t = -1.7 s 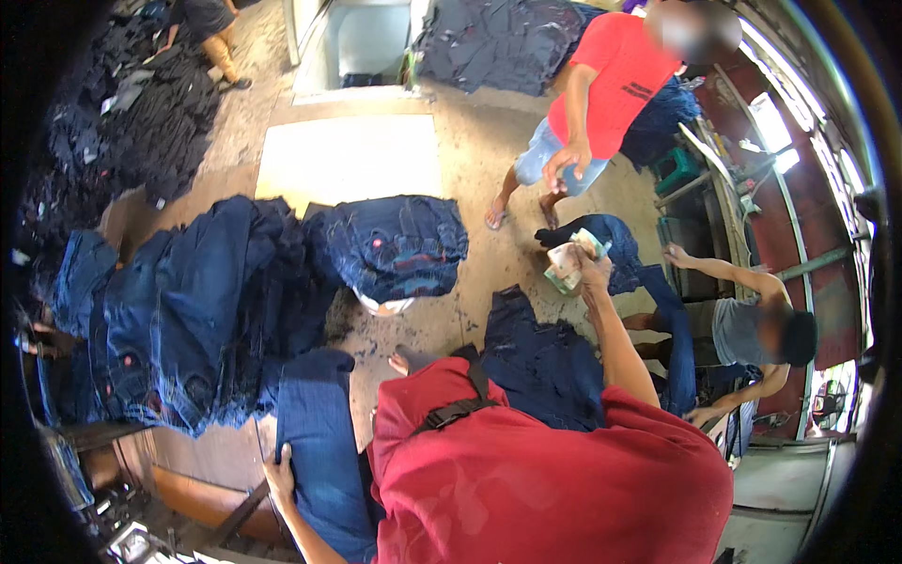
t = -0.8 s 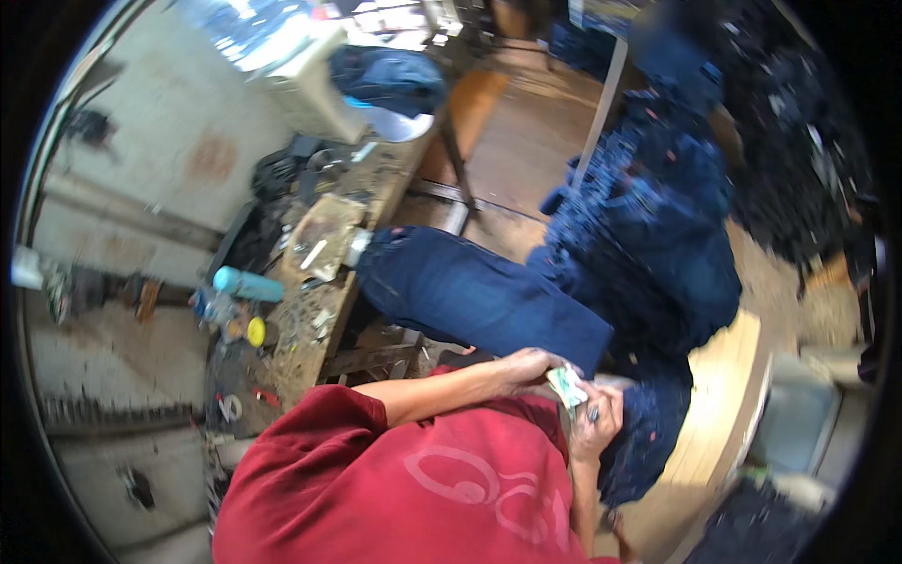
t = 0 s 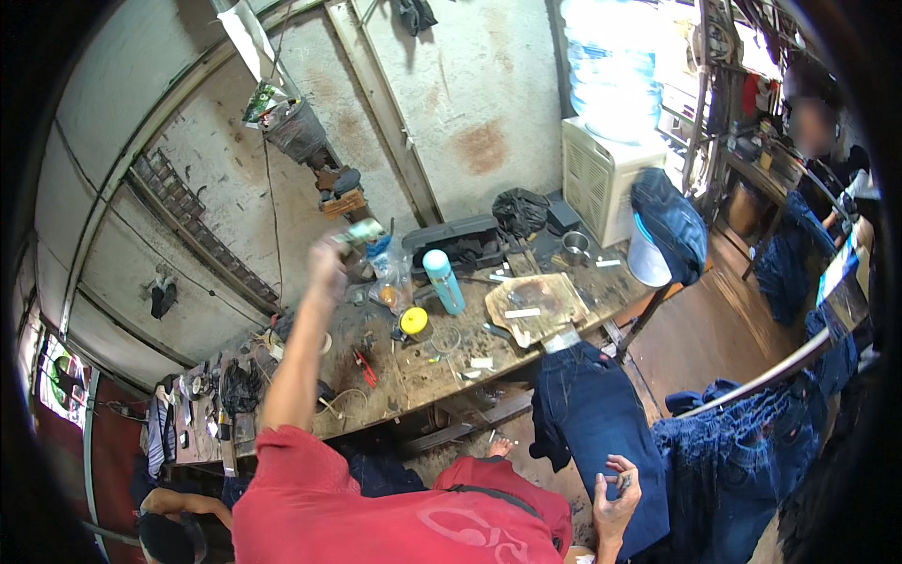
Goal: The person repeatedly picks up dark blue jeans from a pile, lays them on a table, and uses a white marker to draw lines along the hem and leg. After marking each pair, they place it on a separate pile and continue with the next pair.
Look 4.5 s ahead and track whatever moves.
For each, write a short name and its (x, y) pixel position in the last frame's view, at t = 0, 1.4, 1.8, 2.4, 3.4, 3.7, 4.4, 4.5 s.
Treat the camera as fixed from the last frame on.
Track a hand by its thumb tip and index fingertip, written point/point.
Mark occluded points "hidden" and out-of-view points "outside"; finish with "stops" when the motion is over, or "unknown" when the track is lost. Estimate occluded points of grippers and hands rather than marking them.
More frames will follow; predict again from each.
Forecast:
dark blue jeans: (599, 430) (599, 430) (599, 430) (603, 461) (632, 506) (629, 484) stops
small white marker tool: (624, 481) (511, 415) (599, 559) outside outside hidden hidden hidden
right hand: (598, 479)/(611, 477) (492, 422)/(514, 420) (599, 541)/(591, 539) outside outside outside outside outside

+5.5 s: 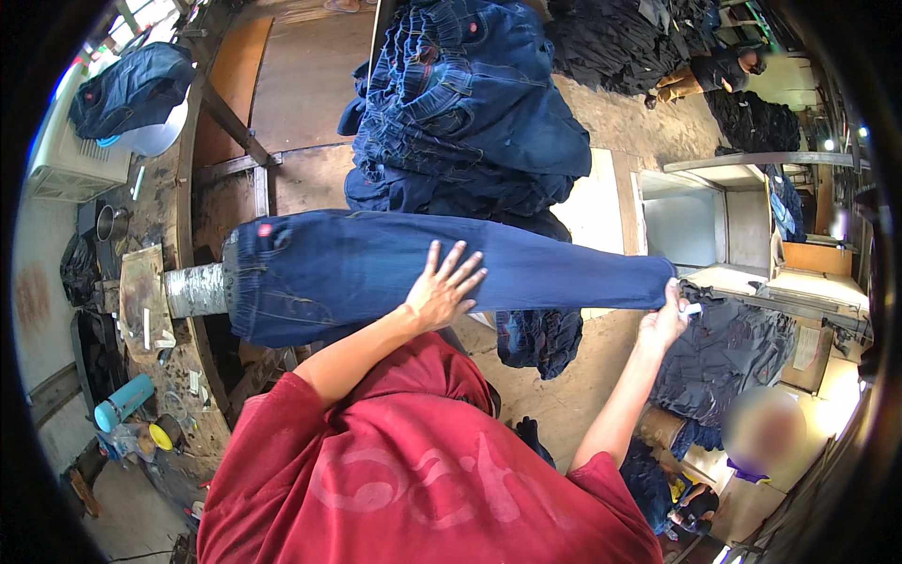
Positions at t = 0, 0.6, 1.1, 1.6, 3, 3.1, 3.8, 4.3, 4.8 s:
dark blue jeans: (416, 265) (369, 273) (359, 287) (442, 261) (344, 281) stops
small white marker tool: (689, 310) (410, 213) (320, 239) (704, 311) (418, 267) (395, 260) (378, 247) (377, 295) (379, 250)
left hand: (476, 305)/(486, 270) (473, 330)/(478, 308) (468, 324)/(477, 298) (345, 272)/(335, 229) (380, 237)/(365, 234) stops
right hand: (672, 279)/(679, 303) (347, 242)/(359, 228) (328, 245)/(323, 233) (672, 284)/(687, 307) (414, 272)/(429, 263) (389, 269)/(405, 255) (374, 253)/(376, 247) (377, 298)/(378, 283) (376, 259)/(377, 251)

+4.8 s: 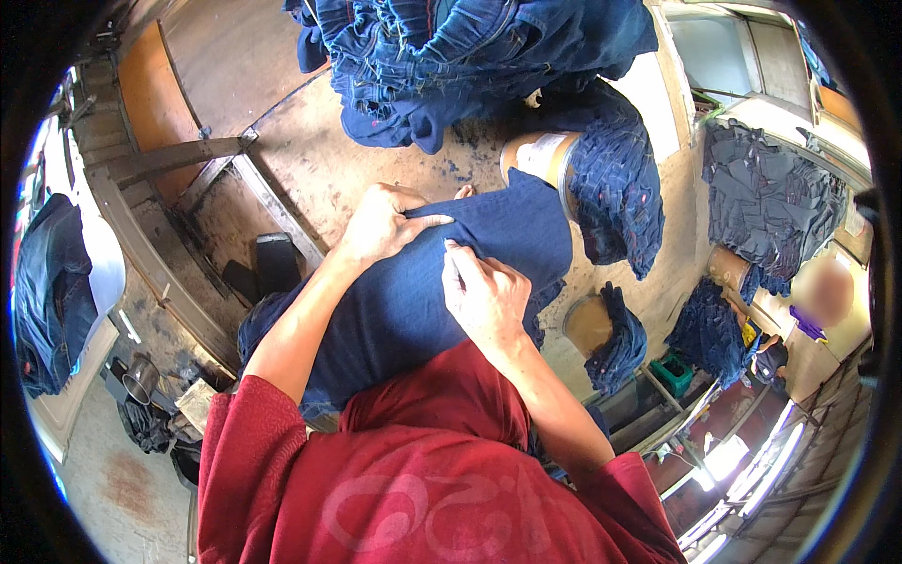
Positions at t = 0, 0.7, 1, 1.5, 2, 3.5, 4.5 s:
dark blue jeans: (416, 289) (415, 291) (416, 291) (416, 290) (416, 290) (411, 258) (406, 295)
small white marker tool: (452, 248) (456, 255) (463, 260) (468, 260) (467, 256) (596, 191) (348, 316)
left hand: (442, 226)/(417, 217) (441, 225)/(415, 216) (439, 226)/(420, 217) (443, 222)/(417, 218) (443, 223)/(420, 217) (414, 342)/(389, 299) (334, 290)/(329, 278)
right hand: (454, 261)/(451, 253) (459, 276)/(459, 263) (465, 275)/(463, 265) (468, 274)/(466, 265) (470, 268)/(469, 265) (582, 178)/(582, 198) (353, 330)/(347, 319)

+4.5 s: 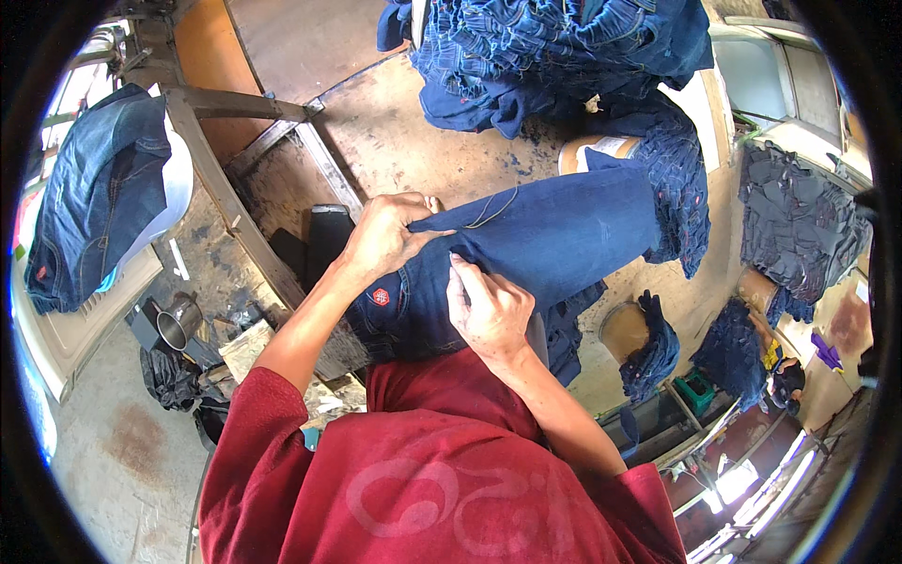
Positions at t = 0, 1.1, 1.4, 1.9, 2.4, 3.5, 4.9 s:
small white marker tool: (455, 261) (465, 269) (467, 268) (469, 259) (467, 257) (472, 269) (479, 270)
right hand: (457, 276)/(454, 263) (467, 276)/(463, 266) (470, 277)/(466, 267) (472, 274)/(469, 266) (471, 271)/(467, 261) (475, 283)/(472, 273) (479, 279)/(478, 270)

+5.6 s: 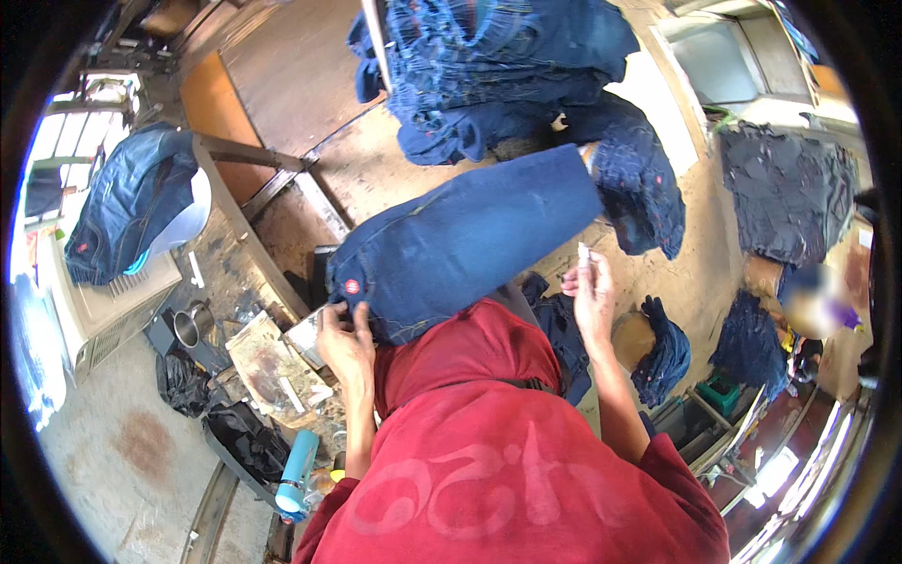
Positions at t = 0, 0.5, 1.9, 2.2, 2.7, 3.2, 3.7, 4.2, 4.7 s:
dark blue jeans: (462, 243) (489, 236) (481, 230) stops
small white marker tool: (584, 258) (590, 237) (560, 226) (563, 215) (564, 217) (569, 228) (548, 241) (563, 238) (553, 245)
left hand: (359, 309)/(341, 312) (387, 293)/(371, 298) (536, 226)/(538, 217) (532, 227)/(535, 234) (540, 221)/(537, 235) (528, 262)/(512, 197) (512, 209)/(535, 204) (509, 204)/(540, 203) (506, 208)/(529, 201)
right hand: (580, 261)/(577, 256) (579, 236)/(585, 232) (548, 223)/(548, 226) (552, 211)/(561, 223) (556, 214)/(560, 221) (572, 232)/(574, 228) (556, 245)/(558, 239) (551, 257)/(552, 244) (556, 261)/(558, 243)

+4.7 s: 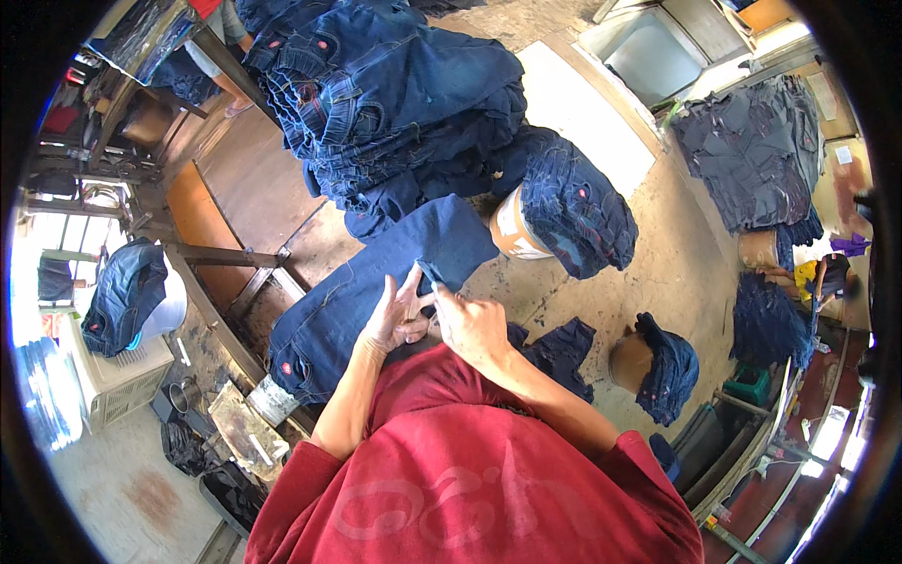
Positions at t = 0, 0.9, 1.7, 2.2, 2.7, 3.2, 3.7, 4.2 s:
dark blue jeans: (378, 289) (370, 299) (364, 311) (359, 316) (360, 318) (353, 320) (353, 323) (345, 325)
small white marker tool: (438, 290) (436, 292) (461, 289) (435, 332) (403, 346) (349, 388) (348, 393) (336, 381)
left hand: (382, 268)/(422, 257) (372, 284)/(398, 272) (332, 377)/(338, 365) (340, 404)/(339, 365) (339, 401)/(343, 368) (325, 381)/(324, 363) stops
right hand: (446, 304)/(444, 287) (442, 292)/(435, 275) (462, 297)/(459, 285) (434, 338)/(434, 328) (400, 354)/(400, 346) (348, 386)/(355, 386) (346, 386)/(355, 386) (332, 380)/(341, 381)

